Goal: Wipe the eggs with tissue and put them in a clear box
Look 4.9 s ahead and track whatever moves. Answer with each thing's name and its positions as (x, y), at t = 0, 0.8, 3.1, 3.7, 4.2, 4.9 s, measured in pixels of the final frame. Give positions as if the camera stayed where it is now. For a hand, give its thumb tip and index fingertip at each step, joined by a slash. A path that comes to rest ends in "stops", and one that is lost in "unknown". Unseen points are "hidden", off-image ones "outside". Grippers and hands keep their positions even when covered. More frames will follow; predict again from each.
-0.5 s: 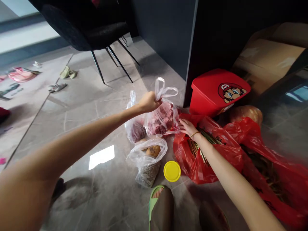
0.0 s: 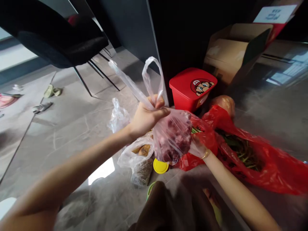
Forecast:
clear plastic bag of raw meat: (172, 135) (177, 131) (234, 136) (200, 140) (195, 145) (211, 141)
left hand: (171, 111)/(156, 109) (164, 97)/(158, 99) (198, 169)/(198, 140) (177, 139)/(189, 144) (174, 140)/(184, 142) (183, 146)/(193, 147)
right hand: (188, 132)/(179, 132) (205, 159)/(202, 161) (262, 109)/(258, 123) (229, 124)/(233, 138) (239, 148)/(232, 156) (236, 126)/(235, 128)

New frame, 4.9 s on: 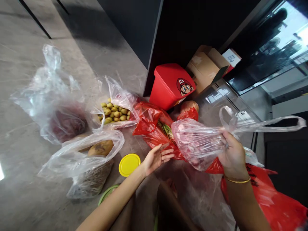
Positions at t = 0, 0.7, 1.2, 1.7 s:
left hand: (163, 144)/(171, 144) (167, 149)/(172, 147) (136, 143)/(140, 139) (149, 148)/(144, 153)

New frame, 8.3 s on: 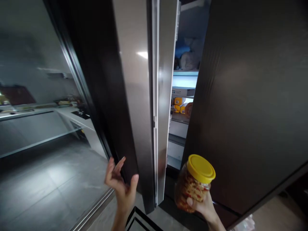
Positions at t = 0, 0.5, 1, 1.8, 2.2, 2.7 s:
yellow-lidded jar of pickled chili: (193, 184) (161, 149) (149, 137) (151, 82) (133, 89) (126, 96)
left fridge door: (140, 109) (98, 113) (81, 102) stops
teal and white chili packet: hidden (116, 104) (116, 104) (88, 104) (88, 103) (81, 99)
left hand: (137, 173)/(116, 167) (54, 167)/(37, 159) unknown
right hand: (190, 200)/(190, 181) (154, 160)/(162, 143) (143, 146)/(148, 135) (145, 84)/(154, 80) (124, 93)/(138, 86) (118, 102)/(132, 94)

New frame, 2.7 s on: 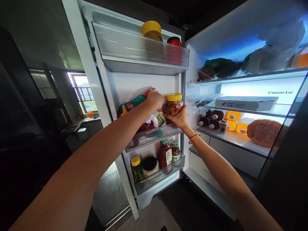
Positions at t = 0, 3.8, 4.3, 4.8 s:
yellow-lidded jar of pickled chili: (174, 109) (167, 112) stops
teal and white chili packet: (140, 112) (156, 117) hidden hidden
wide white fridge drawer: hidden (295, 193) (265, 168) (262, 181)
left hand: (160, 112)/(160, 105) outside (247, 167)/(248, 166) (246, 179)/(247, 184)

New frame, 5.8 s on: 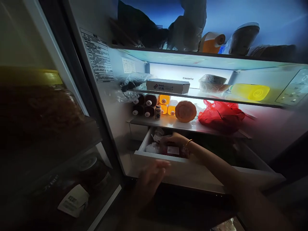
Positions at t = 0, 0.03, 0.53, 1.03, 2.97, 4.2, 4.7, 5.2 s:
small clear box of dark fruit: (172, 149) (172, 149) (172, 150) (172, 150) (166, 80) (163, 83) hidden hidden
white plastic bag with orange print: (156, 141) (156, 141) (160, 137) (171, 133) (168, 132) hidden hidden hidden
left hand: (165, 168)/(169, 166) (163, 161)/(167, 159) (160, 141)/(161, 132) (170, 134)/(173, 133) (155, 81)/(149, 78) (155, 141)/(160, 133) outside outside
right hand: (163, 140)/(167, 142) (161, 141)/(166, 143) (166, 141)/(169, 142) (168, 142)/(169, 139) (173, 133)/(176, 136) unknown

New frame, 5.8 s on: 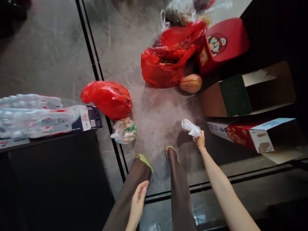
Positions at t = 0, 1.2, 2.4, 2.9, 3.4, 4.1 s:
left hand: (147, 186)/(148, 183) (129, 184)/(131, 181) unknown
right hand: (195, 134)/(196, 133) (187, 133)/(195, 126) outside (91, 185)/(92, 173) unknown

